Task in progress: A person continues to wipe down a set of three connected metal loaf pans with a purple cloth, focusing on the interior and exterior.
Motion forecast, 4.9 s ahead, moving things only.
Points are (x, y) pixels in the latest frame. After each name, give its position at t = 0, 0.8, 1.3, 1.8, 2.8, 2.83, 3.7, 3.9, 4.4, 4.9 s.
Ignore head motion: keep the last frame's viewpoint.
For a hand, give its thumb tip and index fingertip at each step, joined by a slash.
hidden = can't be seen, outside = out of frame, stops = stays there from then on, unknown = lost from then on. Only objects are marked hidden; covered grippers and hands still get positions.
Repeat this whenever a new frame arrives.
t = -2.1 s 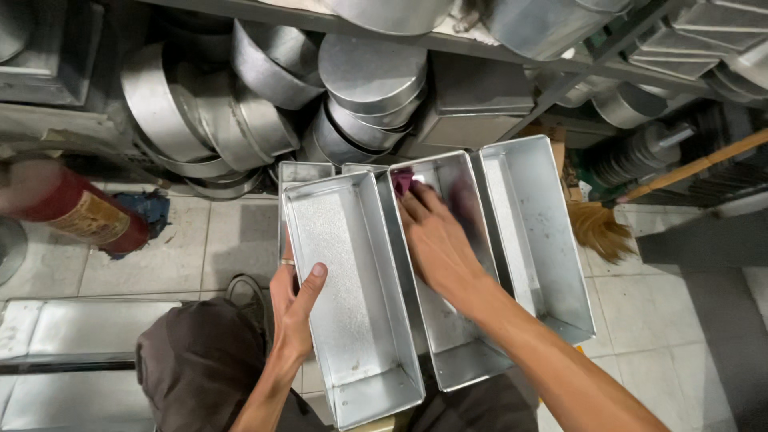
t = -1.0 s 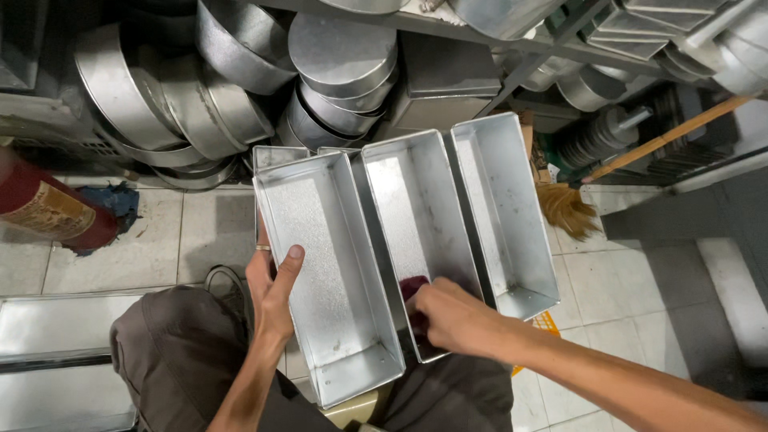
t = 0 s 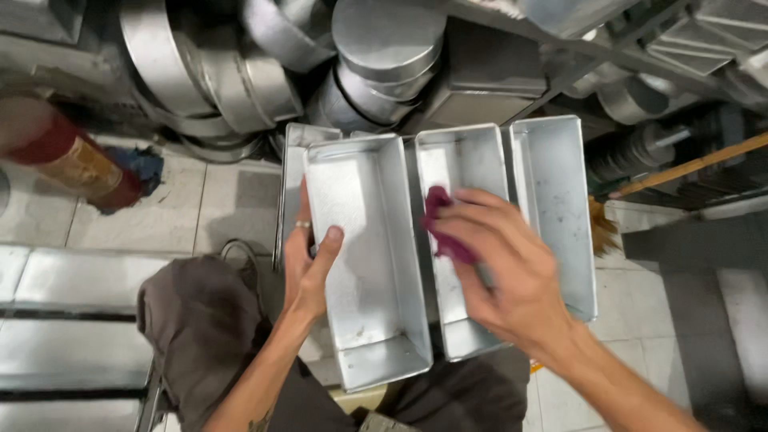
three connected metal loaf pans: (458, 246) (453, 235) (449, 250) (432, 246) (444, 246) (443, 250) (440, 245) (442, 248) (440, 250) (437, 253)
purple cloth: (444, 226) (394, 261) (595, 178) (521, 236) (523, 280) (524, 282) (513, 246) (515, 283) (522, 228) (512, 236)
left hand: (336, 237)/(302, 184) (330, 232)/(296, 178) (326, 247)/(315, 207) (323, 253)/(327, 241) (322, 263)/(327, 259) (322, 261)/(316, 266) (321, 255)/(304, 271) (325, 253)/(307, 272) (320, 257)/(319, 254) (317, 259)/(316, 255)
right hand: (448, 254)/(434, 236) (406, 327)/(397, 304) (614, 180)/(598, 163) (530, 246)/(539, 275) (548, 331)/(546, 345) (548, 333)/(547, 344) (538, 275)/(528, 258) (542, 314)/(542, 330) (535, 248)/(525, 236) (509, 237)/(495, 251)

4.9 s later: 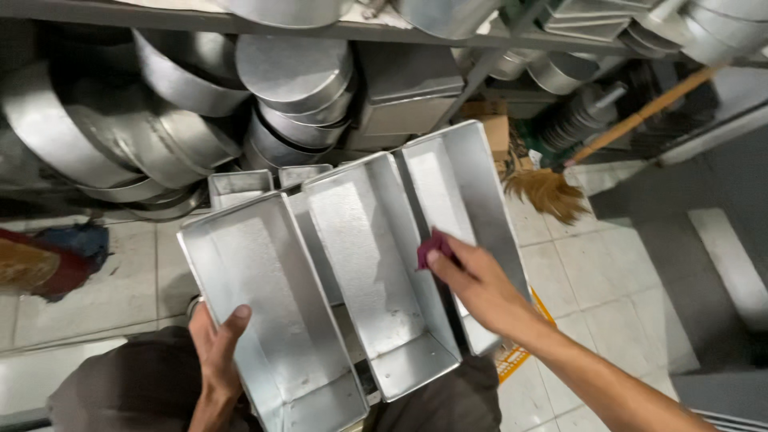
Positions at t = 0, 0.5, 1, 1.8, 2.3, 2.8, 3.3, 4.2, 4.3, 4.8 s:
three connected metal loaf pans: (374, 276) (376, 281) (374, 282) (440, 198) (605, 161) (656, 176) (350, 181) (329, 225) stops
purple cloth: (433, 250) (445, 271) (459, 230) (546, 186) (673, 72) (547, 117) (452, 150) (429, 187) stops
left hand: (244, 314)/(249, 308) (246, 321)/(248, 293) (244, 326)/(246, 321) (289, 279)/(196, 166) (494, 160)/(573, 160) (449, 203)/(522, 100) (220, 155)/(205, 151) (217, 237)/(213, 223) (217, 239)/(208, 217) (221, 228)/(211, 208)
right hand: (429, 252)/(422, 267) (436, 276)/(448, 296) (468, 230)/(457, 205) (541, 153)/(522, 142) (703, 91)/(689, 73) unknown

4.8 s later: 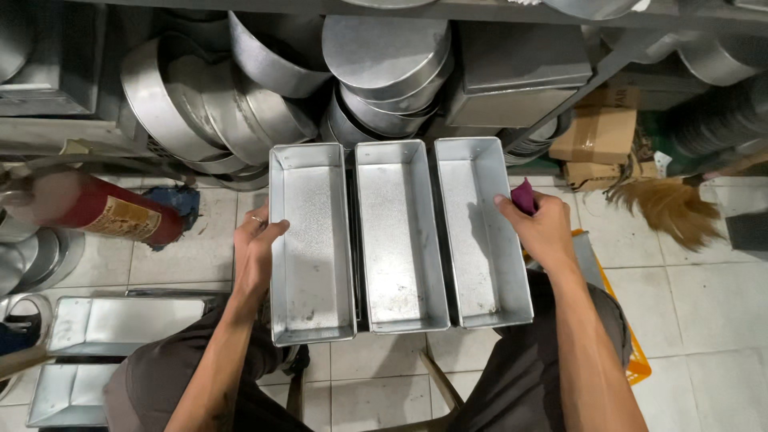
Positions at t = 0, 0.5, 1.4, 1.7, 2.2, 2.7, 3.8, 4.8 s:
purple cloth: (523, 197) (522, 200) (520, 198) (523, 197) (522, 179) (369, 244) (167, 244) (166, 330)
three connected metal loaf pans: (90, 384) (90, 384) (90, 384) (90, 384) (90, 384) (90, 384) (90, 384) (86, 409)
left hand: (289, 229)/(283, 204) (286, 224)/(279, 196) (284, 221)/(279, 190) (284, 225)/(281, 191) (265, 207)/(261, 192) (332, 250)/(330, 239) (127, 211)/(147, 215) (104, 430)/outside
right hand: (501, 209)/(520, 233) (508, 201)/(517, 214) (506, 199)/(509, 196) (507, 197)/(508, 196) (516, 190)/(534, 168) (368, 243)/(369, 196) (168, 274)/(174, 233) (114, 372)/(118, 369)

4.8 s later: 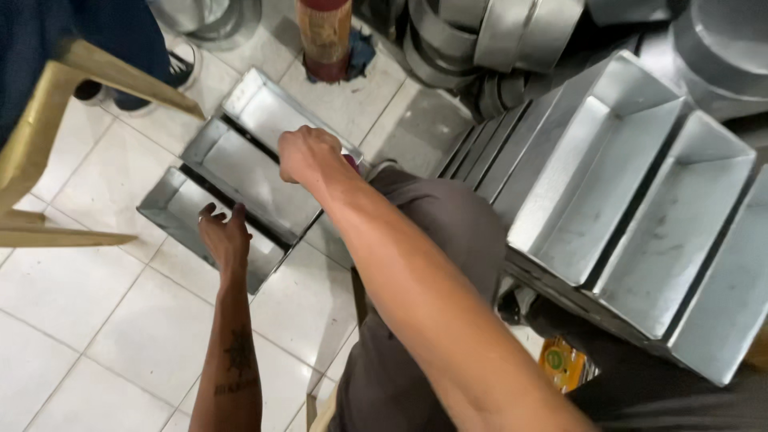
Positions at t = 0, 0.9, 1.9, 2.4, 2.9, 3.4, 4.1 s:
purple cloth: (349, 162) (314, 202) outside outside outside hidden (706, 62)
three connected metal loaf pans: (250, 182) (223, 177) outside outside outside outside outside
left hand: (240, 209)/(215, 213) (210, 218)/(212, 232) (509, 167)/(470, 70) (603, 142)/(542, 41) (687, 143)/(657, 29) (703, 128)/(651, 36) (710, 109)/(644, 22)
right hand: (294, 168)/(295, 168) (293, 165)/(297, 168) outside outside unknown

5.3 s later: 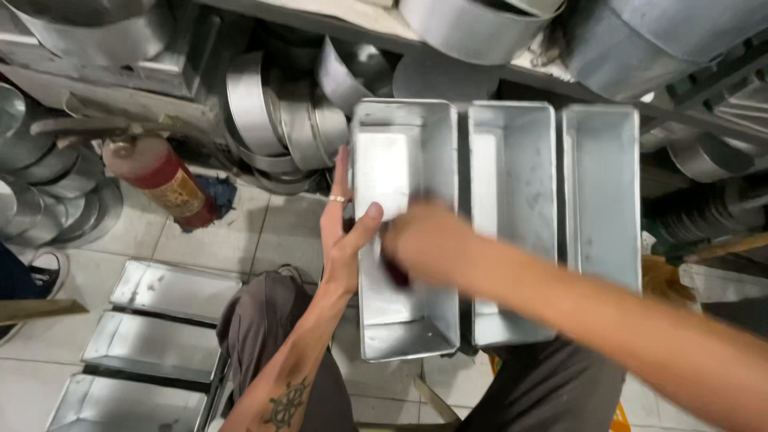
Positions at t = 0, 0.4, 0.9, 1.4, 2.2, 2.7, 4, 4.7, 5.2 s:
purple cloth: (397, 258) (365, 285) (362, 307) (362, 304) (389, 305) (388, 299) (391, 162) (434, 201) (487, 192)
three connected metal loaf pans: (514, 222) (475, 163) (477, 163) (463, 142) (470, 149) (470, 149) (495, 178) (478, 159) (557, 215)
left hand: (389, 207)/(348, 148) (347, 207)/(298, 151) (330, 213)/(282, 154) (319, 213)/(273, 164) (344, 216)/(278, 147) (335, 217)/(275, 155) (363, 223)/(308, 146) (358, 232)/(283, 165) (398, 276)/(339, 182)
right hand: (406, 259)/(408, 264) (370, 290)/(360, 285) (381, 318)/(388, 334) (383, 337)/(354, 302) (383, 360)/(383, 310) (393, 367)/(385, 317) (437, 221)/(412, 188) (443, 238)/(439, 199) (495, 241)/(492, 217)

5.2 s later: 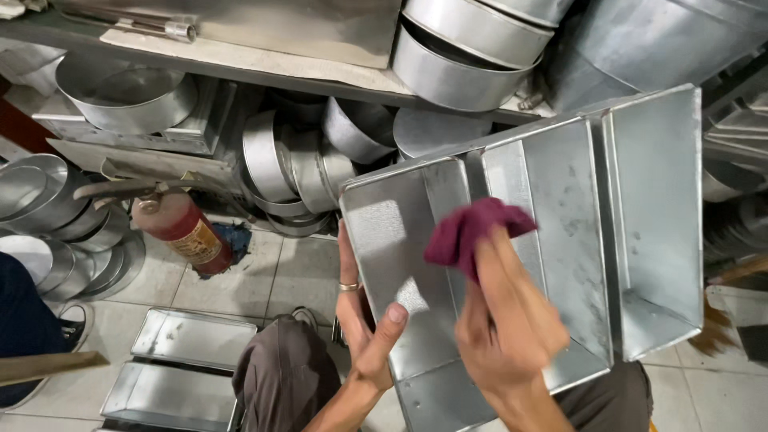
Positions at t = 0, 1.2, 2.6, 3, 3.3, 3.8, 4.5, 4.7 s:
purple cloth: (474, 234) (448, 212) outside outside outside outside (579, 340) (521, 317)
three connected metal loaf pans: (540, 252) (554, 301) outside outside outside outside (440, 295) (329, 297)
left hand: (398, 316)/(342, 230) (443, 332)/(386, 245) outside outside/(545, 402) outside/(498, 337) outside/(541, 310) outside/(504, 380) outside/(422, 363)
right hand: (485, 278)/(480, 257) (457, 210)/(449, 212) outside outside outside outside (627, 359)/(593, 338) (512, 325)/(497, 330)

